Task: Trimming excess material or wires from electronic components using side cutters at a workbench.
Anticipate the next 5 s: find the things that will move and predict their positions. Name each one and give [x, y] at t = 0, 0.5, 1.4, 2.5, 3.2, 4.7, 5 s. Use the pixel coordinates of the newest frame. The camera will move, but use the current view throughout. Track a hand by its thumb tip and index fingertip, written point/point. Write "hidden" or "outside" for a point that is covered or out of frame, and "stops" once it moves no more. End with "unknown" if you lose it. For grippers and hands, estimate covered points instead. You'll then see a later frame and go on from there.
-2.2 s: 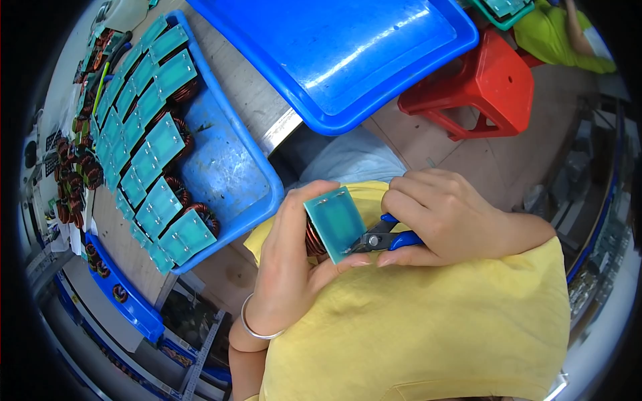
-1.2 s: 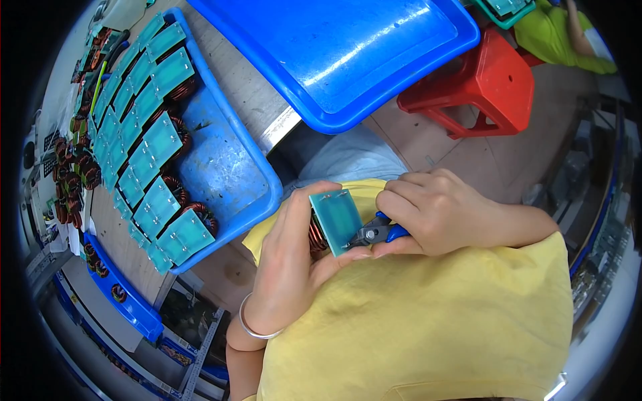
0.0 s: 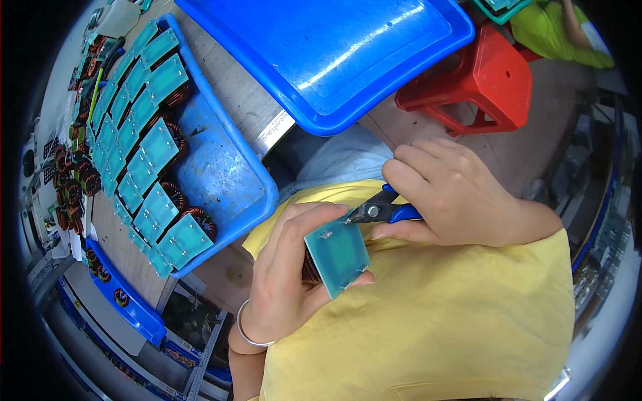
blue-handled side cutters: [379, 211] [381, 207] [386, 175] [303, 178] [135, 238] [172, 142] [142, 139]
green circuit board with copper coil: [336, 256] [336, 246] [287, 210] [220, 219] [139, 270] hidden hidden
green circuit board with copper coil: [159, 143] [159, 143] [159, 143] [159, 143] [159, 143] [162, 146] [125, 187]
left hand: [376, 278]/[341, 207] [375, 279]/[336, 203] [291, 275]/[280, 170] [188, 268]/[275, 184] [137, 315]/[167, 194] [137, 202]/[105, 190] [177, 212]/[119, 179]
right hand: [380, 234]/[403, 182] [379, 232]/[398, 184] [318, 241]/[346, 172] [254, 225]/[232, 185] [148, 280]/[112, 247] [182, 155]/[165, 123] [137, 214]/[127, 149]

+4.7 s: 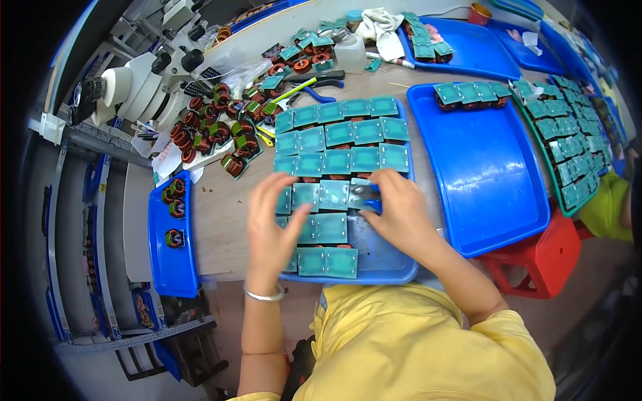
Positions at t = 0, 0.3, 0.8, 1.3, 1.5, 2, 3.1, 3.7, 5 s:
blue-handled side cutters: [369, 197] [421, 208] [457, 205] [455, 220] [446, 224] [450, 224] [423, 285] [440, 302] [449, 285]
green circuit board with copper coil: [362, 194] [371, 211] [374, 238] [391, 271] [382, 250] [383, 246] [374, 273] [416, 293] [418, 306]
left hand: [307, 208]/[291, 178] [381, 248]/[347, 195] [361, 267]/[361, 219] [359, 283]/[391, 248] [379, 288]/[371, 227] [359, 264]/[371, 222] [402, 297]/[374, 234] [426, 311]/[425, 262] [423, 322]/[431, 276]
right hand: [367, 210]/[376, 184] [377, 233]/[398, 198] [449, 222]/[429, 190] [408, 291]/[418, 230] [388, 278]/[415, 220] [399, 252]/[424, 221] [421, 301]/[440, 267] [429, 318]/[451, 285] [440, 302]/[466, 274]

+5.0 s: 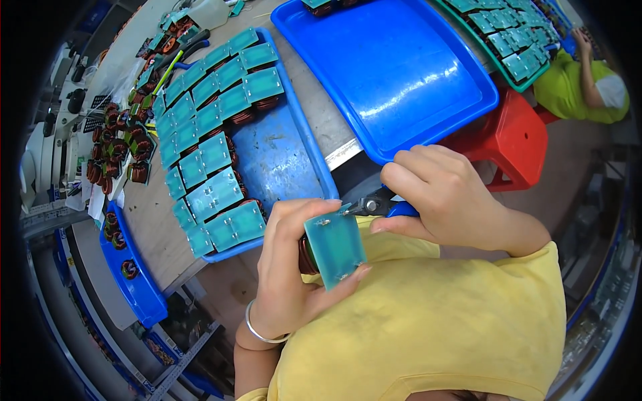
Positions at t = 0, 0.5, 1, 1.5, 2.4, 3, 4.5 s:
blue-handled side cutters: [379, 206] [378, 209] [371, 212] [378, 223] [400, 195] [369, 132] [322, 134]
green circuit board with copper coil: [334, 247] [338, 238] [341, 245] [332, 221] [309, 212] [327, 153] [290, 8]
green circuit board with copper coil: [247, 221] [247, 221] [247, 221] [247, 221] [247, 221] hidden [299, 211]
left hand: [361, 263]/[333, 202] [363, 256]/[338, 199] [364, 261]/[342, 200] [365, 255]/[321, 187] [295, 226]/[320, 188] [313, 249]/[278, 182] [245, 229]/[266, 165]
right hand: [376, 231]/[398, 185] [368, 238]/[391, 186] [364, 237]/[383, 186] [372, 255]/[392, 201] [397, 220]/[412, 192] [353, 165]/[334, 118] [310, 220]/[309, 156]

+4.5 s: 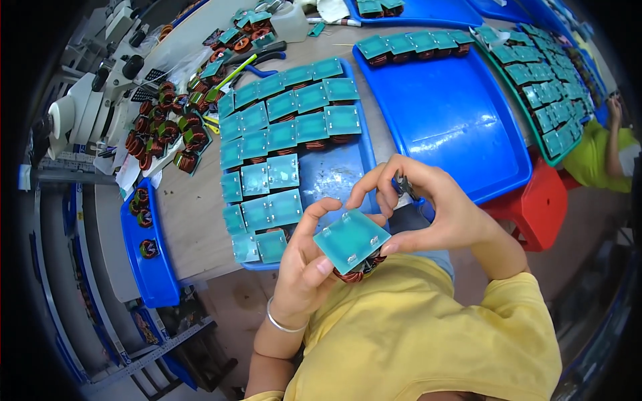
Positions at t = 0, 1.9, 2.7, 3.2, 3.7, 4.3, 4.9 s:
blue-handled side cutters: [404, 191] [399, 269] [423, 281] [444, 266] [446, 273] [436, 266] [435, 268]
green circuit board with copper coil: [351, 244] [356, 257] [393, 271] [407, 299] [417, 308] [423, 299] [425, 297]
left hand: [330, 260]/[339, 200] [392, 292]/[355, 210] [411, 299]/[398, 234] [421, 333]/[406, 254] [419, 329]/[419, 263] [420, 318]/[421, 257] [416, 314]/[423, 260]
right hand: [379, 260]/[390, 207] [403, 290]/[413, 244] [420, 304]/[438, 260] [438, 291]/[463, 246] [442, 294]/[466, 254] [431, 288]/[454, 248] [431, 290]/[455, 258]

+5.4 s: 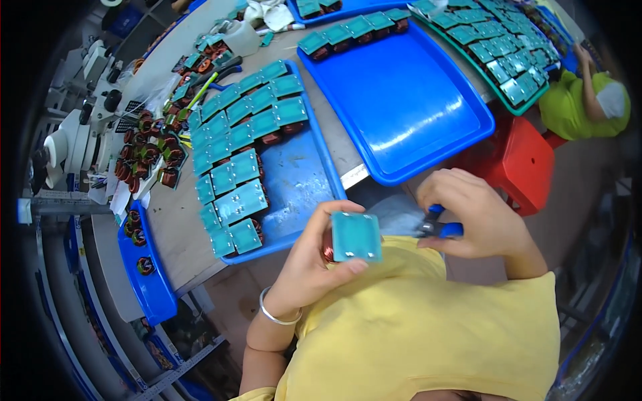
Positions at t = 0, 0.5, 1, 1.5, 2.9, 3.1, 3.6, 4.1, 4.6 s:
blue-handled side cutters: [434, 226] [433, 88] [402, 105] [357, 130] [373, 163] [371, 167] [358, 228] [376, 228] [395, 234]
green circuit board with copper coil: [354, 238] [405, 83] [418, 27] stops
green circuit board with copper coil: [252, 196] [252, 196] [260, 201] [285, 210] [295, 209] [287, 206] [293, 226] [315, 226] [349, 226]
left hand: [374, 269]/[360, 210] [274, 224]/[247, 192] [266, 216]/[239, 194] [279, 235]/[281, 173] [273, 235]/[308, 181] [269, 228]/[307, 180] [346, 251]/[299, 198] [360, 245]/[318, 199] [376, 250]/[353, 212]
right hand: [422, 257]/[429, 218] [415, 107]/[409, 75] [425, 38]/[420, 17] [340, 177]/[339, 140] [350, 201]/[350, 159] [365, 193]/[358, 159] [366, 250]/[366, 201] [378, 251]/[386, 202] [394, 259]/[405, 220]

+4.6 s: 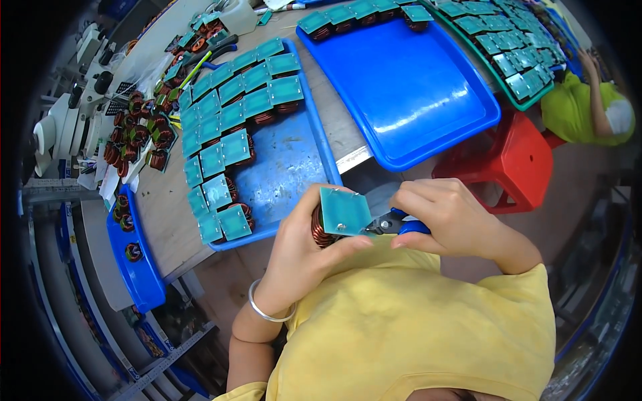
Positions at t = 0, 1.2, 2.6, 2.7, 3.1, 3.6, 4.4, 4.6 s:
blue-handled side cutters: [391, 224] [391, 236] [398, 216] [396, 216] [395, 222] [393, 214] [378, 179] [402, 40]
green circuit board with copper coil: [343, 214] [363, 229] [395, 244] [397, 246] [392, 257] [390, 243] [343, 181] [381, 31]
left hand: [372, 240]/[347, 198] [385, 253]/[352, 200] [395, 268]/[372, 211] [395, 273]/[373, 212] [395, 282]/[371, 218] [394, 272]/[371, 215] [350, 221]/[331, 169] [279, 169]/[249, 133]
right hand: [390, 250]/[402, 208] [390, 263]/[406, 221] [389, 242]/[404, 199] [387, 245]/[404, 199] [387, 251]/[406, 203] [385, 243]/[404, 201] [383, 193]/[359, 162] [399, 56]/[388, 30]

